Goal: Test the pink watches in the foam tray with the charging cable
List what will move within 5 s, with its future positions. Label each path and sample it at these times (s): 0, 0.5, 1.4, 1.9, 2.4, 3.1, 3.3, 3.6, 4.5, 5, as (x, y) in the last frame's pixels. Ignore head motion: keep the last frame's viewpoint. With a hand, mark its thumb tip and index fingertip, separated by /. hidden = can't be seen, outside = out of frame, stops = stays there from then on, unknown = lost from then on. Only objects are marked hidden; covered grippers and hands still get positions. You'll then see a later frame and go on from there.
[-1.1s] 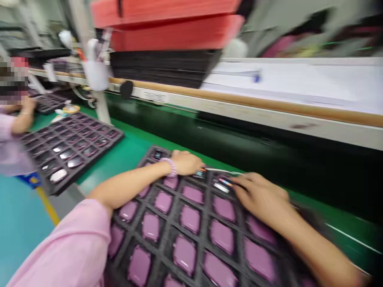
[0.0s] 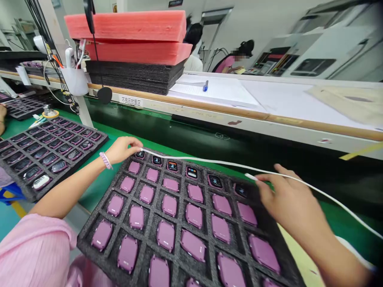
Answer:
white charging cable: (257, 169) (256, 201) (243, 200) (245, 201) (246, 202) (240, 204) (243, 203) (267, 240) (263, 174) (242, 185)
white charging cable: (253, 178) outside outside outside outside outside outside (314, 282) outside outside
pink smartwatch: (152, 175) (152, 175) (152, 175) (152, 175) (152, 175) (152, 175) (152, 175) (150, 177) (148, 136) (151, 173)
pink smartwatch: (221, 204) (221, 204) (221, 204) (221, 204) (221, 204) (233, 203) (227, 198) (225, 200) (223, 205) (224, 204)
left hand: (142, 149)/(142, 150) (134, 171)/(137, 167) (146, 160)/(141, 163) (146, 160)/(140, 162) (146, 160)/(140, 162) (140, 162)/(138, 163) (148, 162)/(147, 162) (153, 180)/(154, 180) (148, 130)/(146, 138) (155, 163)/(151, 168)
right hand: (257, 181)/(250, 182) (264, 220)/(253, 220) (266, 212)/(254, 213) (271, 214)/(257, 215) (272, 211)/(260, 215) (243, 206)/(234, 207) (240, 197)/(229, 195) (237, 196)/(227, 196) (236, 200)/(225, 203) (239, 196)/(230, 199)

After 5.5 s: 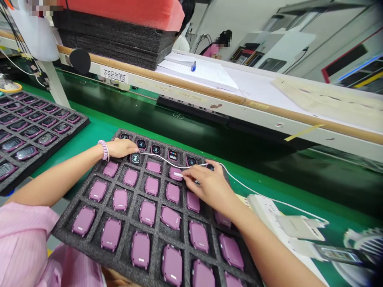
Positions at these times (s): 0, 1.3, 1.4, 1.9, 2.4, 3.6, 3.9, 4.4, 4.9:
white charging cable: (218, 164) (219, 163) (219, 164) (221, 164) (223, 166) (221, 164) (222, 163) (202, 163) (223, 168)
white charging cable: (179, 175) (226, 223) (226, 224) (227, 221) hidden hidden hidden (212, 156) (253, 215)
left hand: (137, 149)/(136, 156) (137, 154)/(136, 158) (137, 157)/(135, 160) (137, 161)/(138, 157) (140, 147)/(140, 146) (138, 146)/(129, 148) (141, 149)/(139, 152) (139, 151)/(135, 155) (158, 162)/(156, 163)
right hand: (186, 175)/(181, 177) (183, 172)/(176, 173) (183, 172)/(176, 173) (183, 169)/(176, 171) (182, 167)/(174, 171) (181, 169)/(173, 168) (181, 169)/(176, 173) (217, 159)/(211, 159) (260, 223)/(253, 222)

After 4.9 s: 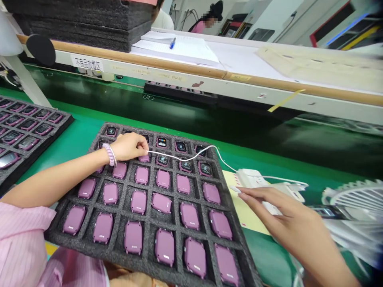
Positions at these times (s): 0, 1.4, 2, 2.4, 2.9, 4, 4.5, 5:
white charging cable: (206, 148) (193, 137) (190, 137) (184, 139) (184, 146) (184, 173) (182, 157) (180, 162)
white charging cable: (236, 190) (278, 275) (263, 263) (190, 189) (247, 249) (249, 255) (164, 184) (224, 235)
left hand: (145, 152)/(144, 153) (147, 144)/(140, 151) (145, 145)/(140, 153) (146, 146)/(140, 155) (146, 143)/(146, 145) (102, 165)/(107, 160) (102, 152)/(102, 158) (103, 155)/(100, 164)
right hand: (243, 195)/(237, 195) (222, 186)/(214, 187) (229, 178)/(222, 181) (199, 187)/(193, 191) (193, 180)/(185, 180) (194, 179)/(190, 183) (173, 182)/(169, 187) (168, 175)/(165, 176)

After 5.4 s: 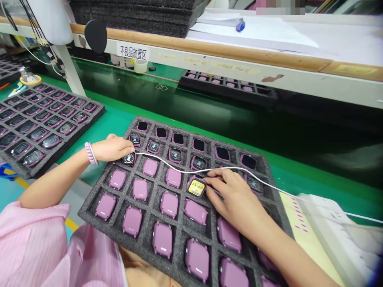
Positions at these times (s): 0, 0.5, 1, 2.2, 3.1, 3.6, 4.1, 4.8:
white charging cable: (233, 167) (247, 161) (261, 163) (252, 155) (251, 154) (253, 153) (253, 153) (249, 186)
white charging cable: hidden hidden hidden (188, 179) hidden hidden hidden (180, 170)
left hand: (136, 149)/(127, 157) (151, 172)/(148, 171) (152, 168)/(152, 170) (154, 156)/(150, 164) (156, 156)/(153, 164) (155, 157)/(149, 165) (155, 157)/(149, 165) (125, 149)/(123, 150)
right hand: (206, 184)/(199, 181) (206, 183)/(199, 182) (207, 183)/(200, 181) (199, 179)/(194, 184) (183, 173)/(177, 174) (184, 173)/(178, 176) (184, 173)/(180, 177) (187, 169)/(185, 173)

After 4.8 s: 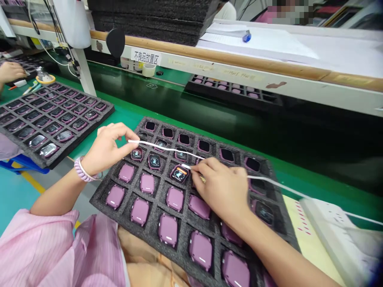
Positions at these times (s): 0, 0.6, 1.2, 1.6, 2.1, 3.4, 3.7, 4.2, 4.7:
white charging cable: (254, 177) (231, 198) (234, 183) (231, 188) (234, 187) (242, 217) (258, 216) (255, 213) (284, 191)
white charging cable: (187, 167) outside outside outside outside hidden outside outside (224, 211)
pink smartwatch: (147, 183) (147, 183) (147, 183) (147, 183) (147, 183) (147, 183) (149, 182) (148, 172) (151, 183)
pink smartwatch: (231, 234) (231, 234) (231, 234) (231, 234) (231, 234) (236, 231) (236, 229) (236, 228) (240, 228)
pink smartwatch: hidden (279, 247) (281, 250) (279, 247) (290, 249) hidden hidden hidden hidden
left hand: (138, 143)/(135, 145) (131, 175)/(132, 170) (133, 167)/(130, 165) (131, 165)/(131, 165) (138, 167)/(132, 165) (151, 179)/(147, 179) (149, 189)/(148, 186) (155, 177)/(148, 172) (164, 177)/(153, 183)
right hand: (194, 166)/(191, 171) (313, 263)/(299, 259) (312, 253)/(289, 248) (310, 248)/(288, 243) (320, 250)/(304, 248) (255, 230)/(240, 223) (258, 228)/(245, 226) (256, 218)/(244, 226) (243, 208)/(225, 208)

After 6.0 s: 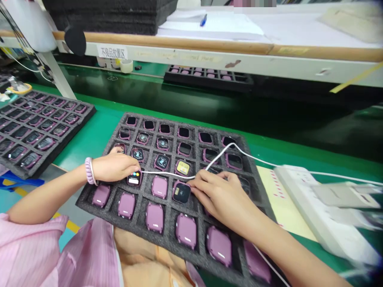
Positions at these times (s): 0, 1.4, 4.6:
white charging cable: (230, 144) (237, 135) (240, 149)
pink smartwatch: (133, 178) (135, 161) hidden
pink smartwatch: (159, 187) (159, 187) (157, 171)
pink smartwatch: (181, 193) (179, 172) (181, 177)
left hand: (140, 167)/(137, 175) (139, 150)/(141, 159) (162, 162)/(157, 168)
right hand: (195, 183)/(190, 189) (198, 167)/(190, 169) unknown

